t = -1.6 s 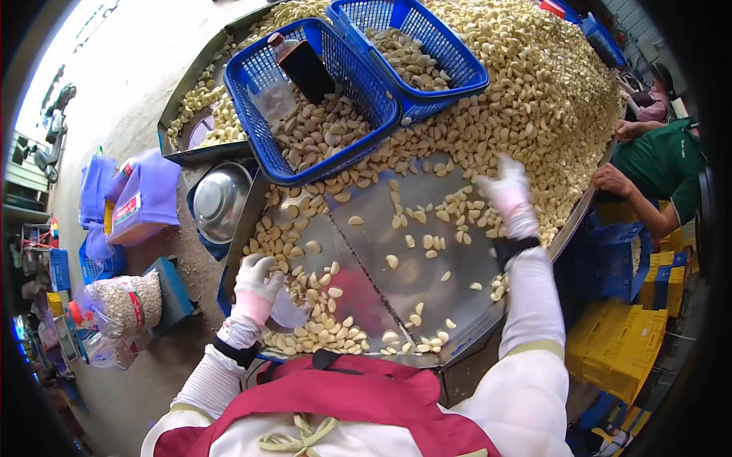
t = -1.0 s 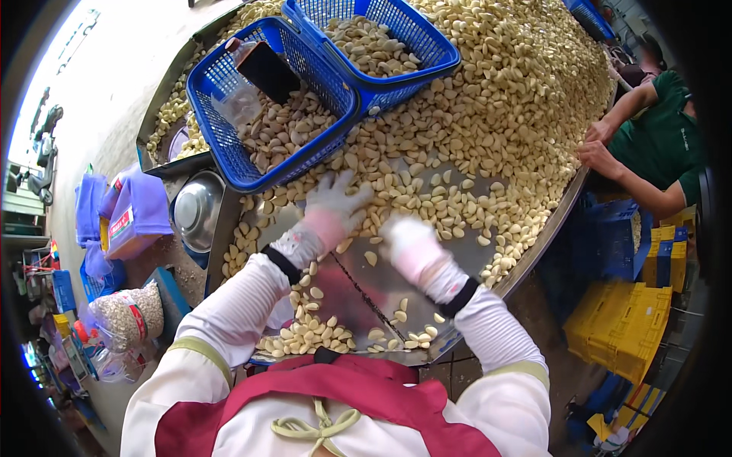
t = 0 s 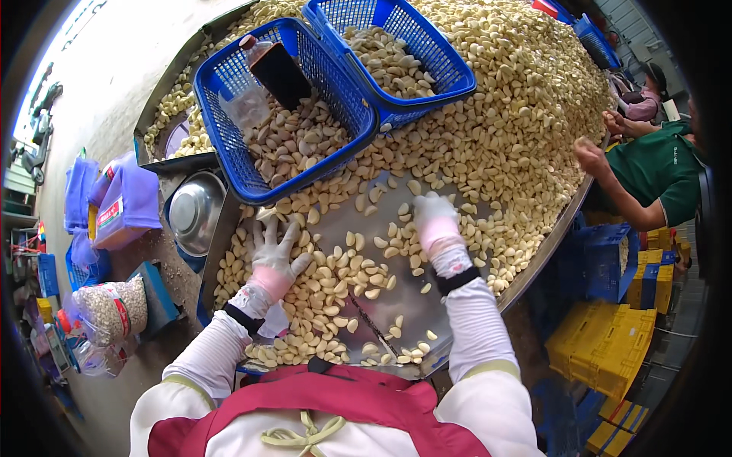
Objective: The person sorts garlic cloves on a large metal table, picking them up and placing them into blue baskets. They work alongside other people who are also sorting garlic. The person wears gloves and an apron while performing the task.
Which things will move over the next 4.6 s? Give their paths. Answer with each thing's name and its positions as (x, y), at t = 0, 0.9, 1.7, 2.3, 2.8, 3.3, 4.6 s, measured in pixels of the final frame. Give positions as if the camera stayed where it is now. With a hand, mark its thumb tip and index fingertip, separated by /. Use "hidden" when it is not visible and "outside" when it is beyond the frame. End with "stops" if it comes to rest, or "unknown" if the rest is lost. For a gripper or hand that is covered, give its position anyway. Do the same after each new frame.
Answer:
left hand: (305, 259)/(294, 223) (317, 258)/(311, 234) (308, 261)/(304, 232) (309, 260)/(303, 234) (310, 259)/(306, 233) (308, 258)/(303, 232) (300, 258)/(297, 232)
right hand: (415, 212)/(416, 204) (404, 212)/(402, 205) (409, 230)/(406, 224) (403, 220)/(399, 214) (430, 208)/(424, 201) (394, 237)/(394, 229) (486, 278)/(483, 271)

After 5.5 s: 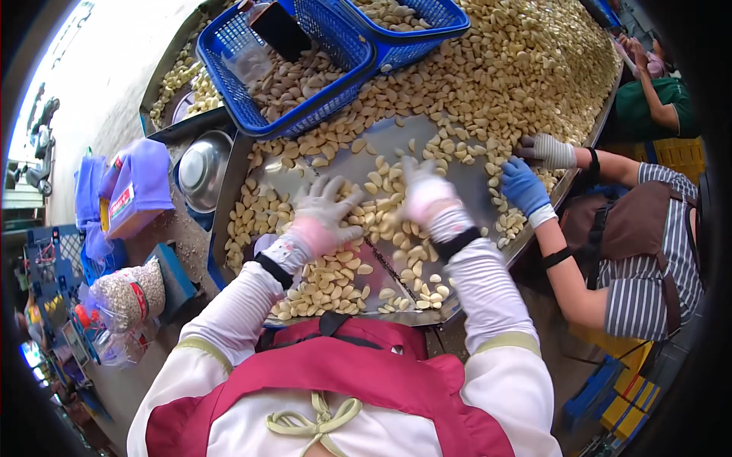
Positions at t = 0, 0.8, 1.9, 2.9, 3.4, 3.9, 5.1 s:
loose peeled garlic cloves: (372, 217) (344, 253) (336, 230) (399, 223) (403, 224) (409, 214) (364, 198)
left hand: (356, 231)/(356, 192) (348, 287)/(345, 284) (315, 206)/(306, 173) (378, 195)/(379, 189) (363, 211)/(363, 201) (312, 219)/(303, 192) (329, 197)/(319, 163)
right hand: (408, 204)/(414, 166) (378, 284)/(376, 277) (328, 180)/(342, 132) (405, 137)/(410, 143) (370, 212)/(365, 210) (309, 207)/(306, 196) (367, 95)/(364, 98)

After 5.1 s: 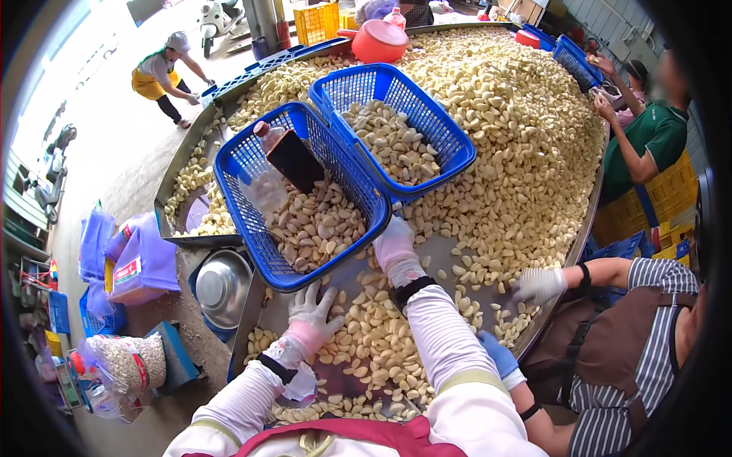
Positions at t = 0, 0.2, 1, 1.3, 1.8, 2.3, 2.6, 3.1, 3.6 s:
loose peeled garlic cloves: (375, 331) (376, 328) (358, 347) (303, 381) (319, 321) (311, 326) (374, 315) stops
handful of garlic cloves: hidden hidden hidden hidden hidden hidden (350, 370) (325, 343) (314, 338)
left hand: (341, 322)/(331, 290) (343, 322)/(333, 291) (307, 348)/(294, 316) (285, 366)/(283, 360) (308, 352)/(303, 345) (300, 348)/(299, 338) (314, 354)/(312, 348) (292, 344)/(285, 334) (301, 339)/(297, 334)
right hand: (376, 222)/(373, 223) (383, 241)/(384, 240) (408, 361)/(398, 306) (319, 391)/(293, 366) (362, 332)/(360, 328) (367, 353)/(361, 343) (343, 352)/(336, 353) (316, 336)/(315, 331) (304, 340)/(305, 318)

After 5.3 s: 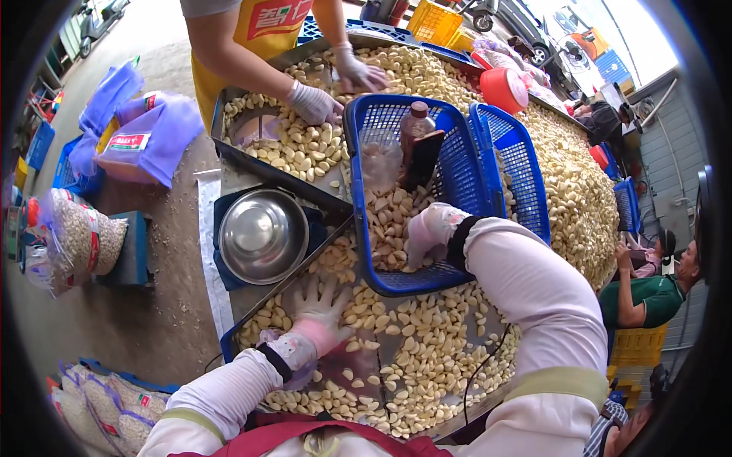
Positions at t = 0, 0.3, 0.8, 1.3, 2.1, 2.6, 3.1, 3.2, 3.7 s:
loose peeled garlic cloves: (395, 326) (395, 326) (395, 326) (395, 326) (395, 326) (392, 347) (364, 370) (367, 368) (369, 382)
handful of garlic cloves: (414, 246) (418, 249) (414, 253) (418, 249) (542, 200) hidden hidden hidden hidden
left hand: (350, 331)/(345, 286) (353, 331)/(350, 289) (353, 331)/(350, 290) (355, 332)/(352, 289) (352, 331)/(348, 288) (366, 345)/(377, 304) (339, 324)/(352, 276) (340, 324)/(354, 276) (361, 337)/(380, 315)
right hand: (415, 269)/(422, 262) (422, 274)/(415, 266) (414, 277)/(421, 268) (431, 275)/(429, 270) (544, 216)/(538, 202) (411, 357)/(434, 325) (389, 391)/(397, 369) (404, 365)/(407, 353) (396, 371)/(396, 361)

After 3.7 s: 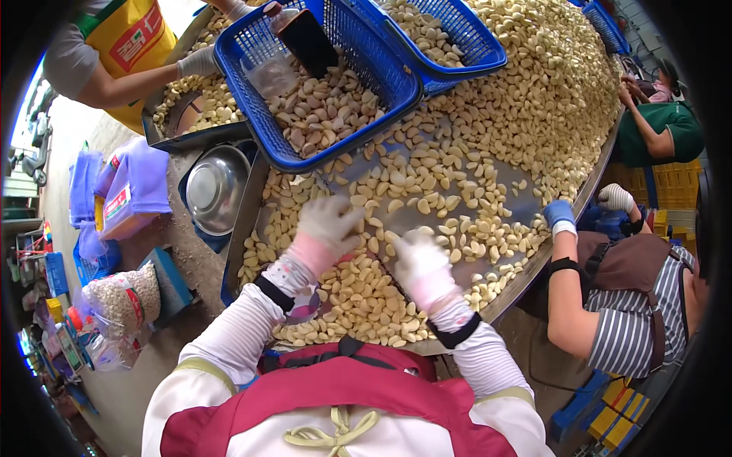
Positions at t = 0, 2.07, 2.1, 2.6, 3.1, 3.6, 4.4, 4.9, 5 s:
loose peeled garlic cloves: (364, 280) (421, 258) (421, 258) (421, 258) (421, 254) (461, 248) (466, 257) (509, 268) (499, 259)
small handful of garlic cloves: hidden hidden hidden hidden hidden (477, 274) (476, 310) (489, 337) hidden
left hand: (351, 238)/(357, 206) (336, 303)/(328, 306) (333, 306)/(325, 310) (176, 271)/(169, 265) (376, 297)/(393, 276) (396, 320)/(410, 314) (434, 226)/(436, 224) (476, 259)/(484, 253) (477, 255)/(485, 252)
right hand: (405, 261)/(400, 250) (340, 305)/(348, 324) (336, 309)/(344, 327) (448, 164)/(451, 159) (428, 177)/(433, 174) (459, 263)/(465, 260) (481, 292)/(473, 280) (495, 328)/(492, 325) (481, 306)/(478, 304)

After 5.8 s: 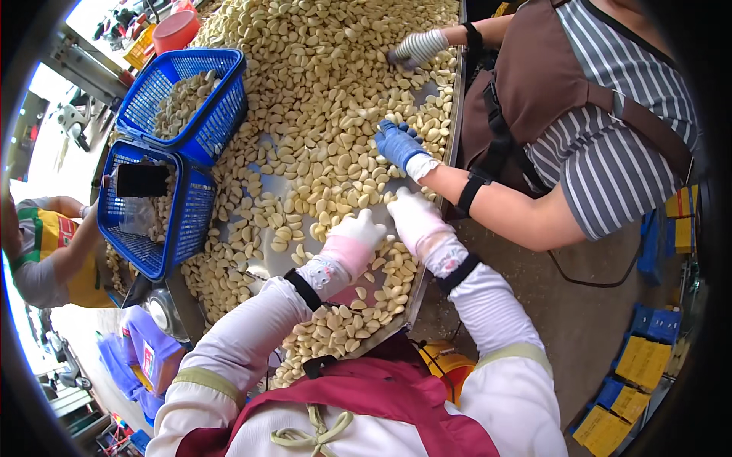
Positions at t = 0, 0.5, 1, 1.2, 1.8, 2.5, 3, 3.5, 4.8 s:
loose peeled garlic cloves: (360, 228) (342, 221) (340, 237) (349, 279) (287, 331) (270, 272) (272, 289) (285, 316) (246, 312)
left hand: (361, 243)/(373, 232) (398, 244)/(401, 234) (361, 265)/(355, 225) (350, 319)/(357, 278) (263, 343)/(259, 335) (243, 292)/(219, 268) (273, 311)/(243, 268) (287, 324)/(285, 316) (248, 295)/(235, 287)
right hand: (393, 214)/(396, 207) (420, 237)/(402, 233) (428, 240)/(432, 229) (408, 267)/(389, 224) (340, 344)/(314, 316) (328, 218)/(322, 168) (338, 302)/(297, 271) (332, 359)/(311, 335) (230, 298)/(230, 294)

